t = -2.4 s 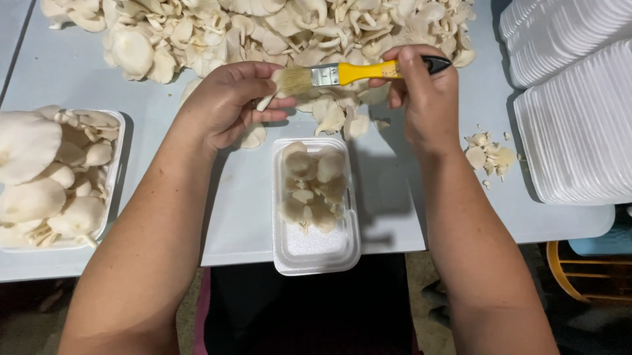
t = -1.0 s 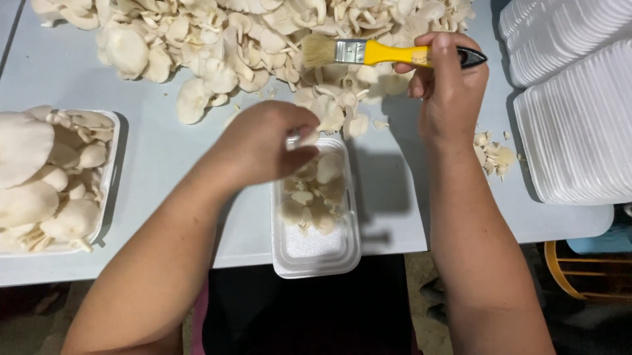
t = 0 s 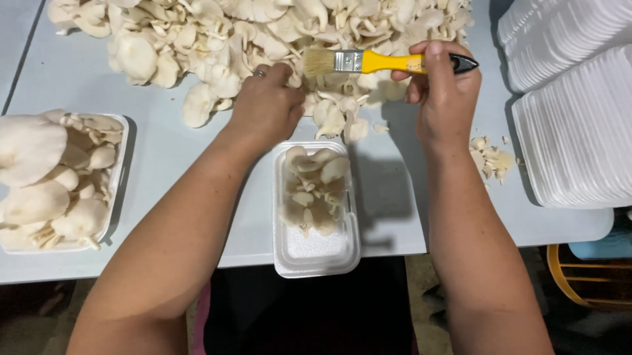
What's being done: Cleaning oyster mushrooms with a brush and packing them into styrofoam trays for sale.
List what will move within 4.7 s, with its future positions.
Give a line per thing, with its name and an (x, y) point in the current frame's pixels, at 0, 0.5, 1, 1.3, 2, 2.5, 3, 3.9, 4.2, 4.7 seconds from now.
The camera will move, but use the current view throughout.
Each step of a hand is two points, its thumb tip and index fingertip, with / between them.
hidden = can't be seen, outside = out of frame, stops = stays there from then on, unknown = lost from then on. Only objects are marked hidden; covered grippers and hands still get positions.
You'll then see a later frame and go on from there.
yellow-handled brush: (385, 63) (378, 67) (371, 70) (379, 66) (392, 59) (391, 59) (388, 62) (364, 70) (382, 61) (353, 78)
small oyster mushroom: hidden (291, 80) (286, 81) (298, 99) hidden hidden hidden hidden hidden hidden
medium oyster mushroom: hidden hidden hidden hidden hidden hidden (285, 76) (272, 86) (253, 74) (270, 89)
left hand: (299, 105)/(298, 102) (281, 80)/(283, 79) (279, 86)/(278, 74) (284, 99)/(289, 88) (298, 117)/(308, 118) (285, 96)/(285, 94) (272, 66)/(280, 59) (264, 64)/(272, 61) (266, 66)/(258, 64) (264, 61)/(256, 66)
right hand: (435, 43)/(413, 54) (423, 47)/(404, 58) (417, 51)/(397, 60) (421, 48)/(406, 57) (440, 41)/(421, 51) (439, 40)/(418, 52) (434, 40)/(413, 53) (407, 53)/(390, 61) (429, 42)/(410, 52) (396, 60)/(378, 66)

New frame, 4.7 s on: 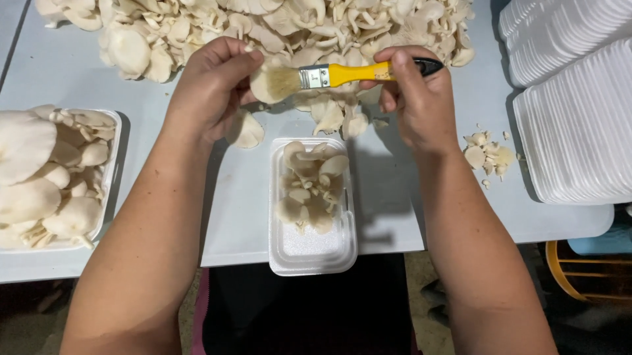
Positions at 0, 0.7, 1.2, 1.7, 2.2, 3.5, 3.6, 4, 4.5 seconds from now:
yellow-handled brush: (352, 73) (388, 59) (387, 60) (413, 43) (408, 47) (365, 55) (376, 47) (380, 50) (363, 70)
medium oyster mushroom: (267, 85) (293, 211) (296, 205) (297, 199) stops
broad oyster mushroom: hidden hidden hidden hidden hidden (291, 81) (288, 78) (279, 73) (279, 88)
left hand: (260, 56)/(252, 61) (313, 218)/(316, 213) (307, 228)/(318, 219) (315, 111)/(324, 119) (312, 119)/(321, 116) (285, 96)/(297, 84) (285, 94)/(290, 82) (280, 88)/(288, 68) (267, 82)/(270, 67)
right hand: (396, 55)/(377, 61) (440, 37)/(419, 47) (437, 38)/(419, 46) (466, 27)/(440, 39) (457, 30)/(435, 41) (410, 50)/(392, 49) (425, 42)/(407, 41) (429, 40)/(410, 43) (408, 46)/(386, 55)

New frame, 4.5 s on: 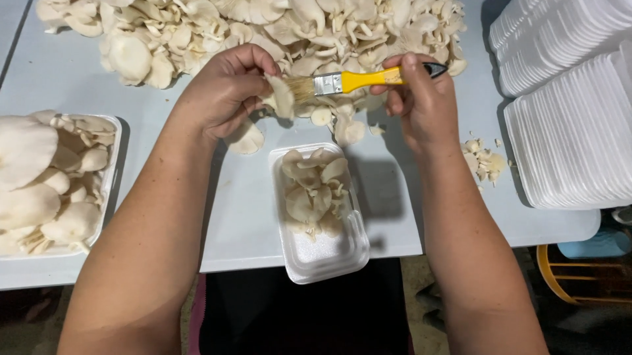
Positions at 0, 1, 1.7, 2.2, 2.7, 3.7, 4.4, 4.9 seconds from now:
yellow-handled brush: (362, 80) (390, 64) (391, 65) (384, 70) (378, 71) (365, 74) (378, 65) (376, 67)
broad oyster mushroom: (279, 97) (342, 185) stops
small oyster mushroom: hidden hidden hidden hidden (259, 61) (285, 80) (285, 111) (290, 173)
left hand: (269, 91)/(272, 76) (316, 172)/(326, 176) (224, 56)/(239, 48) (241, 68)/(244, 72) (254, 53)/(260, 54) (285, 100)/(294, 94) (274, 124)/(281, 134) (284, 189)/(262, 184)
right hand: (405, 58)/(384, 66) (434, 47)/(412, 57) (436, 48)/(416, 57) (428, 48)/(406, 61) (423, 51)/(401, 61) (409, 57)/(391, 65) (426, 51)/(406, 58) (423, 52)/(404, 58)

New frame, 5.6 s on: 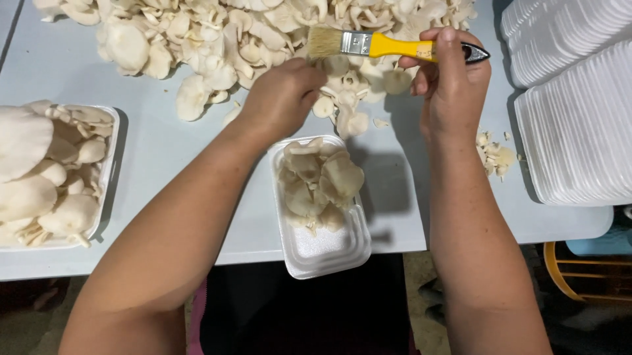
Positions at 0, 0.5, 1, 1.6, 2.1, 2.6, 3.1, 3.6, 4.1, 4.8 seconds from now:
yellow-handled brush: (395, 46) (394, 48) (370, 65) (391, 53) (390, 54) (428, 51) (421, 51) (397, 59) (384, 57) (348, 81)
small oyster mushroom: hidden (303, 86) (288, 77) hidden hidden (345, 212) stops
small long-stemmed oyster mushroom: hidden hidden hidden hidden hidden hidden hidden (304, 85) (287, 74) (267, 63)
left hand: (312, 91)/(315, 93) (299, 80)/(301, 88) (268, 81)/(273, 91) (331, 196)/(338, 210) (333, 244)/(349, 209) (320, 102)/(329, 103) (326, 102)/(338, 94) (296, 89)/(304, 77) (287, 76)/(295, 58) (263, 70)/(273, 45)
right hand: (449, 32)/(426, 41) (447, 31)/(425, 42) (413, 45)/(396, 54) (434, 36)/(420, 44) (433, 36)/(418, 45) (474, 28)/(463, 45) (468, 30)/(455, 41) (447, 35)/(421, 46) (434, 39)/(416, 46) (384, 70)/(370, 70)

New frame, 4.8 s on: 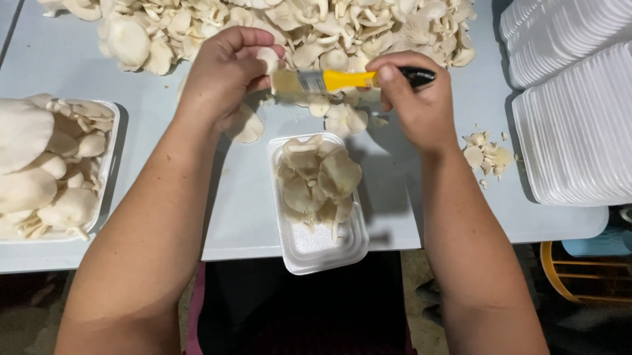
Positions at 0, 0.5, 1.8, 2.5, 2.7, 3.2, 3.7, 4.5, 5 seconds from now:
yellow-handled brush: (348, 80) (375, 64) (379, 63) (378, 63) (379, 62) (376, 65) (377, 64) (447, 26) (384, 58)
small long-stemmed oyster mushroom: (268, 61) (290, 113) (297, 227) stops
left hand: (263, 68)/(274, 43) (291, 111)/(303, 101) (279, 176)/(289, 178) (332, 259)/(335, 253) (327, 246)/(336, 248) (333, 250)/(339, 249) (348, 252)/(347, 251) (375, 85)/(393, 82) (304, 100)/(310, 93)
right hand: (383, 69)/(370, 70) (416, 47)/(398, 55) (421, 44)/(405, 55) (417, 44)/(401, 53) (419, 43)/(405, 53) (416, 47)/(401, 57) (419, 47)/(403, 54) (504, 16)/(487, 24) (430, 37)/(412, 48)

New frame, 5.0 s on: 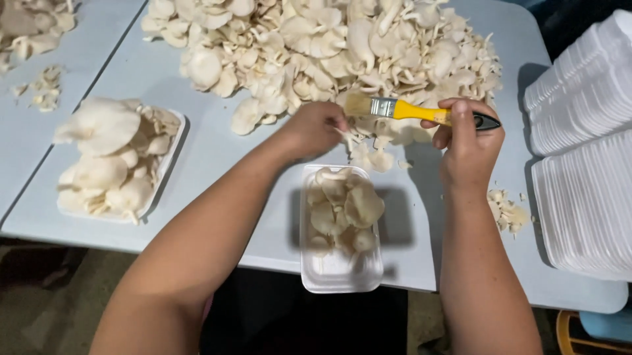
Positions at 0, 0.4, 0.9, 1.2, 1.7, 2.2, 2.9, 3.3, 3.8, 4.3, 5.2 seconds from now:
yellow-handled brush: (418, 112) (409, 120) (424, 113) (431, 109) (426, 112) (423, 113) (415, 116) (411, 111) (405, 107) (394, 120) (406, 111)
small round oyster mushroom: (345, 132) (332, 111) (342, 135) (332, 119) (317, 107) (334, 159) (357, 230) stops
small oyster mushroom: hidden hidden hidden hidden hidden hidden hidden (310, 75) (322, 92) (327, 97) (322, 101)
left hand: (339, 137)/(345, 131) (320, 110)/(326, 104) (337, 130)/(349, 129) (328, 112)/(331, 116) (306, 107)/(311, 102) (359, 229)/(350, 237) (288, 97)/(303, 91) (303, 82)/(313, 66) (315, 95)/(322, 82) (321, 100)/(326, 85) (312, 100)/(317, 88)
right hand: (460, 101)/(443, 108) (446, 107)/(431, 114) (465, 103)/(451, 110) (479, 102)/(460, 108) (469, 104)/(454, 110) (464, 103)/(450, 111) (453, 104)/(441, 110) (456, 105)/(440, 108) (451, 108)/(432, 107) (429, 109)/(416, 116) (450, 108)/(432, 110)

